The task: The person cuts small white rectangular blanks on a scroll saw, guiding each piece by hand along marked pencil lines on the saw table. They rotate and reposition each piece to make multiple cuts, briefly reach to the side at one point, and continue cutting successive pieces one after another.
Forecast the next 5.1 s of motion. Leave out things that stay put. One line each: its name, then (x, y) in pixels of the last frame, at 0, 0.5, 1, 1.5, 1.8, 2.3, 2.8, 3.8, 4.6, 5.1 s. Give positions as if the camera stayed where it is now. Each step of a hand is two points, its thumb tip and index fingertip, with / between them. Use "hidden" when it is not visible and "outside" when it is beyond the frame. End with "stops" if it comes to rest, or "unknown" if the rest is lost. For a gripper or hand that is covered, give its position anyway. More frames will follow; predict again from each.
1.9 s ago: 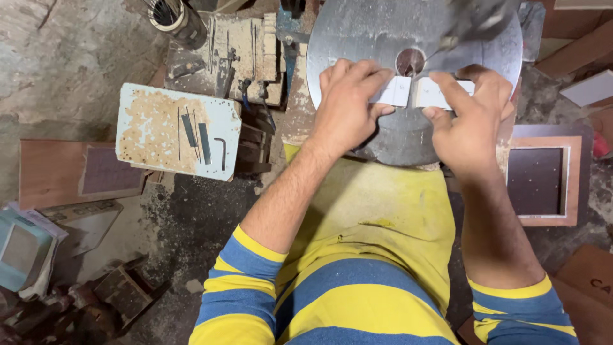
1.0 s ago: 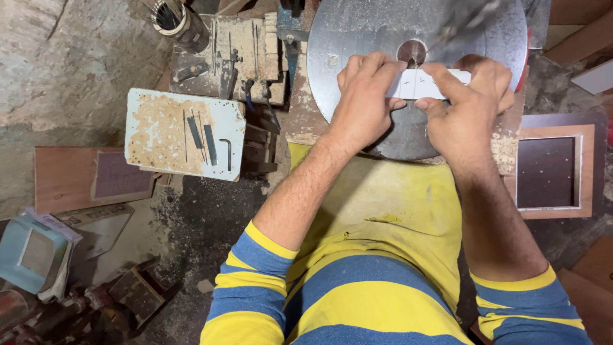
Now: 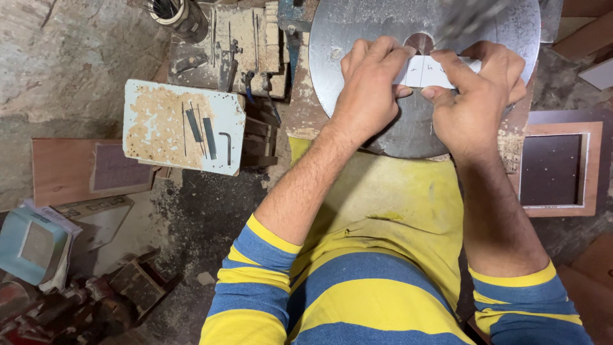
white marked wooden block: (404, 71) (405, 70) (406, 68) (406, 64) (407, 62) (406, 58) (407, 55) (410, 47) (409, 42) (403, 55)
white marked wooden strip: (451, 72) (450, 70) (451, 68) (452, 66) (450, 64) (451, 61) (453, 58) (450, 50) (449, 45) (450, 55)
left hand: (406, 90)/(413, 52) (405, 91)/(414, 49) (406, 87)/(414, 47) (407, 84)/(415, 42) (406, 83)/(416, 43) (406, 78)/(416, 40) (407, 74)/(418, 35) (410, 66)/(419, 27) (412, 58)/(422, 20) (403, 73)/(409, 31)
right hand: (429, 96)/(434, 66) (427, 97)/(433, 67) (426, 91)/(436, 67) (428, 90)/(441, 65) (429, 90)/(437, 59) (429, 85)/(439, 61) (430, 80)/(437, 55) (429, 75)/(441, 33) (429, 72)/(443, 39) (441, 78)/(453, 56)

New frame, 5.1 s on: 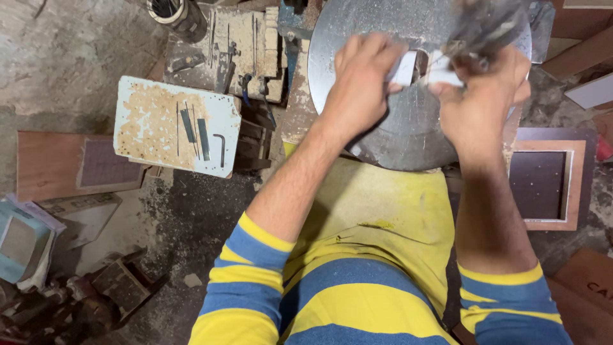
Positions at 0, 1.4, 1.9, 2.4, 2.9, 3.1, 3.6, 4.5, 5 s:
white marked wooden block: (399, 68) (390, 96) (395, 99) (333, 99) (279, 95) (269, 91) (264, 83) (261, 84) (272, 85)
white marked wooden strip: (444, 71) (440, 101) (446, 105) (559, 200) (575, 205) (582, 203) (575, 206) (574, 204) (574, 211)
left hand: (399, 85)/(406, 46) (395, 118)/(398, 79) (390, 118)/(393, 80) (331, 116)/(334, 84) (283, 105)/(270, 78) (276, 96)/(252, 64) (286, 87)/(262, 59) (282, 87)/(257, 56) (278, 100)/(259, 66)
right hand: (435, 92)/(447, 72) (413, 122)/(424, 94) (425, 121)/(426, 97) (531, 199)/(565, 185) (561, 191)/(588, 185) (568, 183)/(595, 180) (560, 184)/(588, 181) (551, 182)/(591, 183) (506, 207)/(541, 219)

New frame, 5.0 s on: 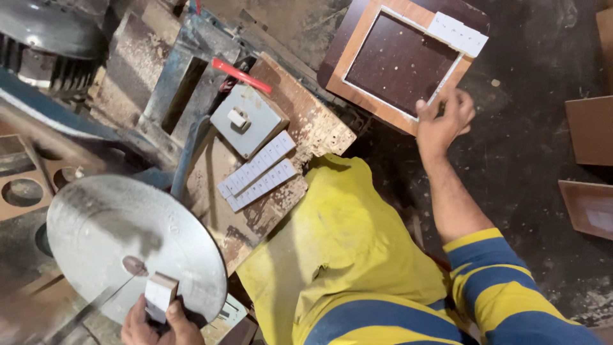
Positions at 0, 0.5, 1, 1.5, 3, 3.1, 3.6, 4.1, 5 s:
white marked wooden block: (159, 296) (189, 270) (208, 238) (189, 227) (188, 214) (188, 213) (190, 213) (189, 206) (187, 202)
left hand: (171, 298)/(140, 300) (209, 277)/(169, 274) (229, 248)/(188, 241) (209, 230)/(167, 226) (206, 221)/(169, 215) (206, 220)/(167, 215) (204, 225)/(166, 220) (203, 220)/(164, 214) (197, 217)/(160, 210)
right hand: (414, 96)/(449, 69) (325, 161)/(324, 144) (240, 247)/(200, 233) (203, 228)/(173, 216) (206, 211)/(172, 204) (206, 210)/(175, 203) (213, 205)/(183, 199) (214, 196)/(184, 191) (213, 191)/(178, 187)

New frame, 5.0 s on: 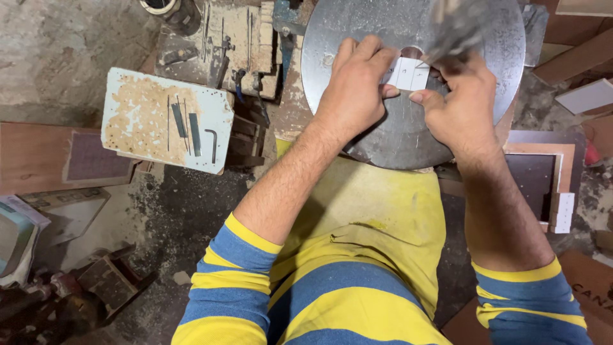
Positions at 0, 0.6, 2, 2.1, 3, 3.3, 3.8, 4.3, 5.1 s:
white marked wooden block: (407, 74) (407, 68) (409, 61) (411, 60) (412, 56) (412, 54) (399, 75) (405, 96) (412, 86)
left hand: (391, 90)/(397, 50) (390, 85)/(398, 48) (395, 76)/(399, 39) (394, 76)/(400, 42) (396, 70)/(402, 38) (396, 70)/(401, 36) (390, 91)/(392, 52) (396, 114)/(394, 68) (395, 104)/(399, 64)
right hand: (419, 95)/(427, 61) (419, 89)/(429, 59) (418, 79)/(432, 50) (420, 80)/(433, 51) (422, 79)/(437, 50) (420, 74)/(437, 46) (423, 94)/(438, 65) (405, 118)/(420, 79) (413, 104)/(423, 76)

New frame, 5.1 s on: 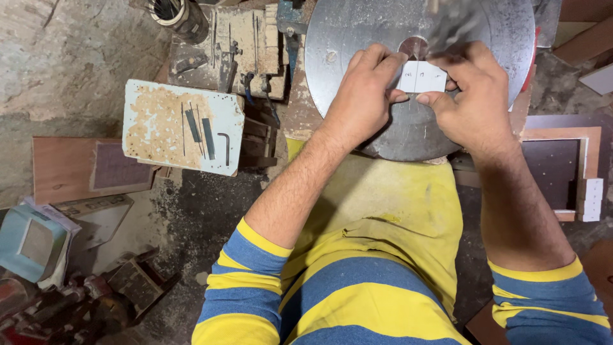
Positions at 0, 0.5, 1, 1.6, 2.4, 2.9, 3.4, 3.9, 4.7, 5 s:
white marked wooden block: (420, 77) (420, 76) (421, 75) (424, 73) (425, 68) (427, 64) (426, 62) (426, 58) (427, 52) (424, 50)
left hand: (403, 96)/(404, 55) (402, 92)/(406, 54) (405, 90)/(408, 52) (404, 88)/(410, 49) (407, 82)/(411, 45) (406, 78)/(411, 44) (406, 75)/(411, 40) (407, 72)/(413, 36) (408, 67)/(412, 33) (408, 66)/(411, 30)
right hand: (421, 95)/(430, 66) (423, 95)/(430, 60) (426, 91)/(432, 64) (425, 90)/(433, 61) (428, 84)/(437, 58) (429, 82)/(436, 55) (429, 80)/(440, 45) (428, 75)/(442, 48) (427, 65)/(442, 42) (427, 65)/(439, 37)

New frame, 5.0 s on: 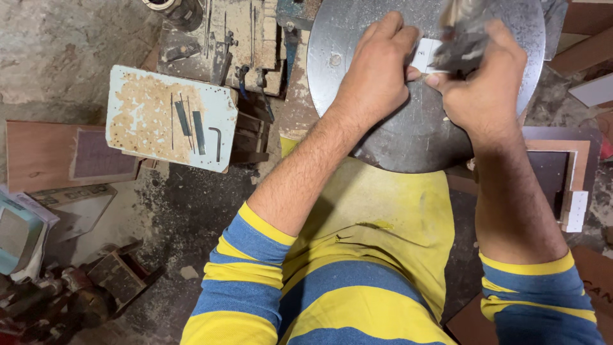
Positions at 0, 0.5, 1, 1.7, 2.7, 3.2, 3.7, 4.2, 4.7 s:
white marked wooden block: (428, 56) (431, 52) (435, 47) (420, 108) (427, 85) stops
left hand: (411, 71)/(417, 35) (411, 68)/(417, 34) (412, 57)/(420, 25) (402, 121)/(407, 77) (405, 96)/(412, 61) (408, 97)/(414, 60) (408, 92)/(415, 56) (406, 94)/(417, 57) (408, 90)/(420, 54)
right hand: (431, 72)/(444, 44) (430, 71)/(455, 36) (433, 64)/(450, 42) (410, 129)/(424, 89) (429, 105)/(437, 75) (431, 102)/(438, 73) (432, 102)/(439, 72) (429, 105)/(438, 75) (428, 105)/(440, 76)

